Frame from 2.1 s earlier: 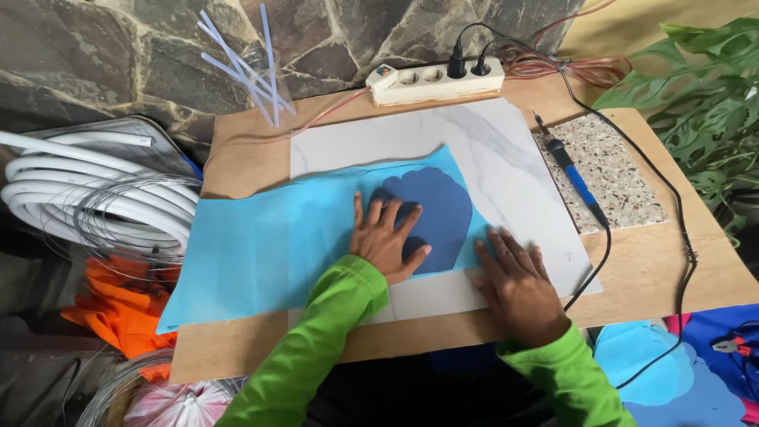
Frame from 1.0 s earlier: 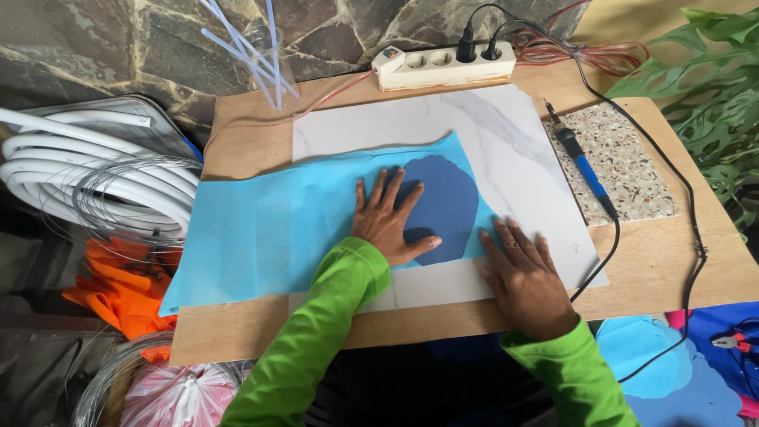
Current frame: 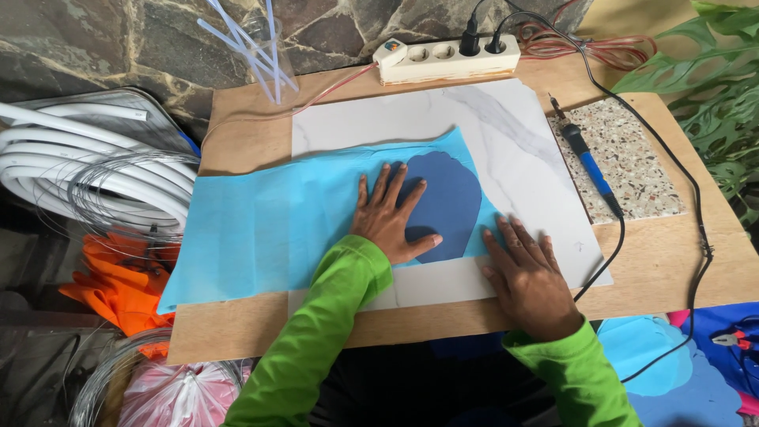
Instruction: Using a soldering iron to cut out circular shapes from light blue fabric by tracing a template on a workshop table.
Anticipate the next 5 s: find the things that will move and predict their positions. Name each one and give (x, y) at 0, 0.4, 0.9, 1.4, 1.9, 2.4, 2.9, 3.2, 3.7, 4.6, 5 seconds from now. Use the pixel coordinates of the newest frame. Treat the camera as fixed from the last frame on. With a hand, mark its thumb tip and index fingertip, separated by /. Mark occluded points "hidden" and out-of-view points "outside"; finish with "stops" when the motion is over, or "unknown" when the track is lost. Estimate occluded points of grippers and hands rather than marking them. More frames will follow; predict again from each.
blue and black soldering iron: (588, 161) (588, 161) (588, 161) (588, 161) (588, 161) (589, 164) (600, 157) (707, 174) (578, 211) (549, 202) (547, 202)
left hand: (437, 244)/(423, 184) (438, 242)/(424, 185) (438, 246)/(440, 187) (438, 244)/(441, 189) (442, 244)/(440, 191) (447, 248)/(441, 190) (448, 247)/(442, 190) (448, 245)/(448, 189) (448, 245)/(454, 194) stops
right hand: (483, 271)/(484, 232) (524, 238)/(506, 197) (438, 137)/(437, 134) (402, 157)/(398, 143) (540, 105)/(531, 94) (614, 166)/(577, 164) (612, 163)/(607, 169) (692, 175)/(700, 150) (547, 203)/(552, 190) (518, 190)/(526, 184) (515, 191)/(523, 188)

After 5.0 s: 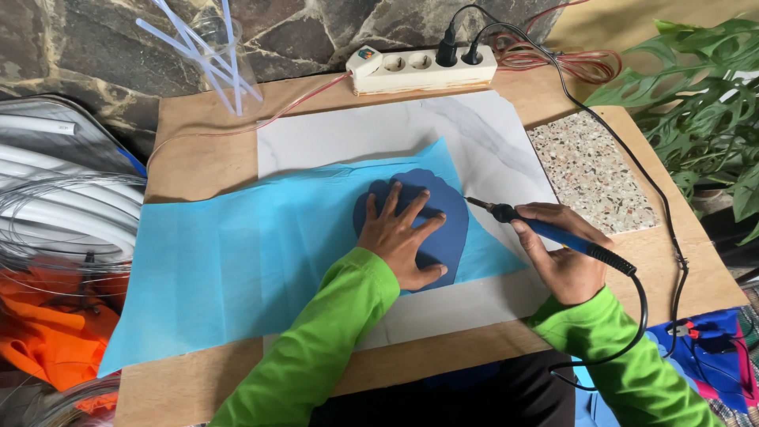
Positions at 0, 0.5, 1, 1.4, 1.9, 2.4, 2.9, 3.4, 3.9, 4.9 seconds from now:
blue and black soldering iron: (548, 229) (531, 246) (527, 264) (521, 280) (512, 297) (503, 315) (494, 334) (488, 351) (486, 365) (486, 386)
right hand: (515, 219)/(524, 215) (502, 234)/(509, 230) (500, 253)/(508, 246) (494, 269)/(501, 260) (487, 283)/(494, 276) (476, 298)/(485, 281) (468, 313)/(474, 302) (461, 334)/(469, 321) (464, 348)/(467, 335) (464, 372)/(466, 354)

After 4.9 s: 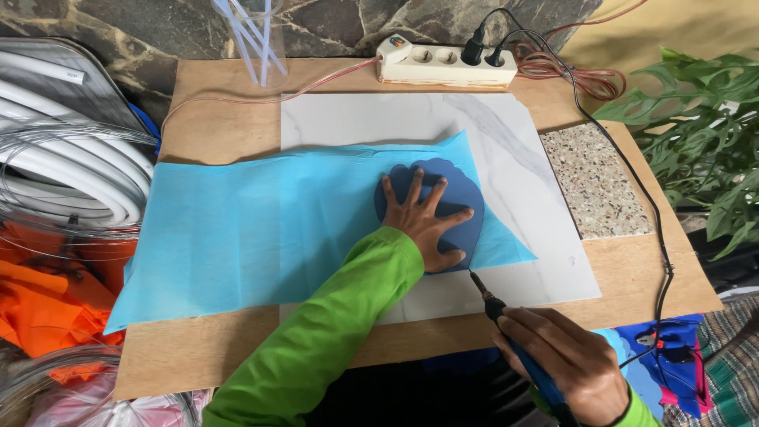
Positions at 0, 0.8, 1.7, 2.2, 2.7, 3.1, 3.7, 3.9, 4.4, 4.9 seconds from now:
blue and black soldering iron: (519, 351) (560, 256) (553, 254) (539, 279) (540, 278) (536, 269) (533, 275) (531, 280) (530, 288) (552, 255)
right hand: (496, 339)/(501, 321) (535, 241)/(545, 232) (524, 239)/(536, 233) (514, 263)/(524, 251) (515, 260)/(525, 251) (513, 253)/(519, 244) (508, 259)/(513, 248) (505, 265)/(511, 250) (504, 275)/(508, 259) (521, 237)/(538, 230)

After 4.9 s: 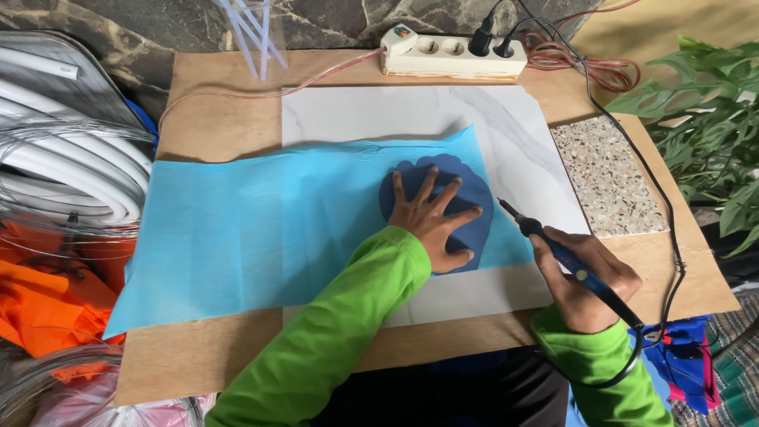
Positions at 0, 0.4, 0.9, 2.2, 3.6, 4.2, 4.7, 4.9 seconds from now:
blue and black soldering iron: (567, 257) (563, 259) (557, 272) (550, 312) (542, 355) (538, 281) (555, 274) (571, 272)
right hand: (534, 238)/(552, 231) (531, 238)/(548, 232) (528, 248)/(541, 244) (513, 286)/(525, 280) (508, 328)/(515, 324) (540, 277)/(517, 262) (535, 273)/(542, 275) (546, 268)/(555, 265)

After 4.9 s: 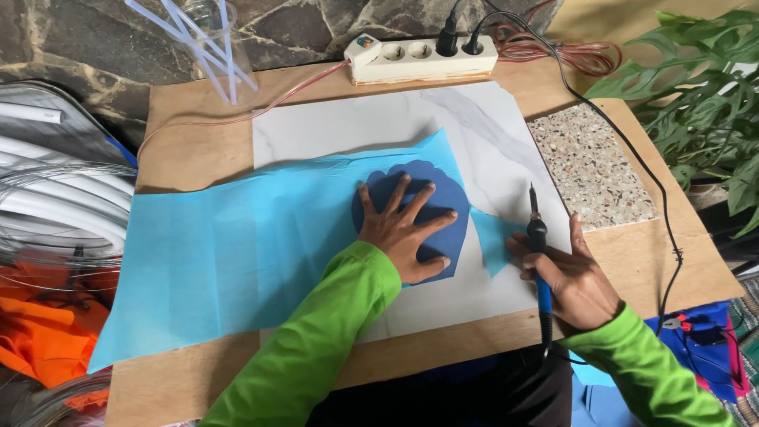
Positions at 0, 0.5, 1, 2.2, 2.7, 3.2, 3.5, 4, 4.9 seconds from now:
blue and black soldering iron: (542, 275) (596, 185) (553, 179) (550, 204) (545, 224) (539, 243) (537, 249) (541, 262) (543, 184)
left hand: (441, 265)/(454, 219) (446, 266)/(460, 202) (444, 262)/(458, 201) stops
right hand: (517, 273)/(526, 269) (591, 195)/(560, 169) (521, 178)/(522, 169) (517, 198)/(519, 192) (513, 219)/(515, 208) (507, 235)/(507, 223) (505, 244)/(505, 230) (511, 263)/(509, 245) (509, 181)/(513, 176)

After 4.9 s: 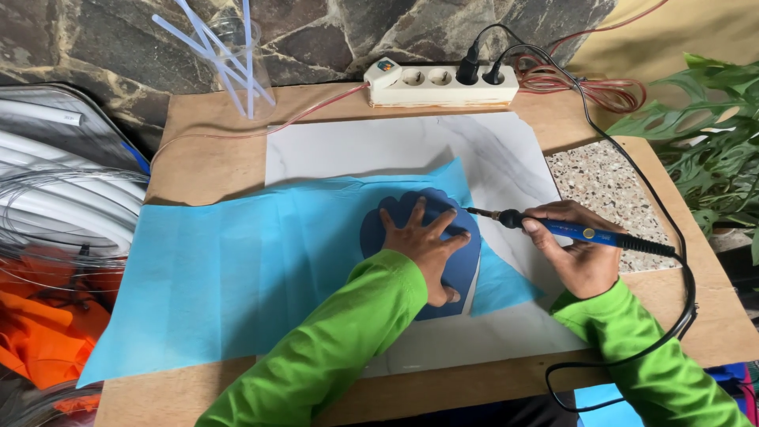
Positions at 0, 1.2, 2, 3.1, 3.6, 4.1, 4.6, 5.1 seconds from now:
blue and black soldering iron: (563, 229) (563, 286) (583, 237) (552, 210) (550, 225) (560, 214) (544, 206) (554, 209)
left hand: (452, 303)/(467, 237) (451, 302)/(467, 237) (453, 305)/(468, 235) (455, 305)/(459, 224) stops
right hand: (527, 222)/(532, 217) (526, 270)/(530, 264) (546, 229)/(551, 220) (515, 205)/(520, 201) (515, 217)/(518, 215) (525, 207)/(526, 206) (507, 200)/(510, 198) (519, 203)/(522, 203)

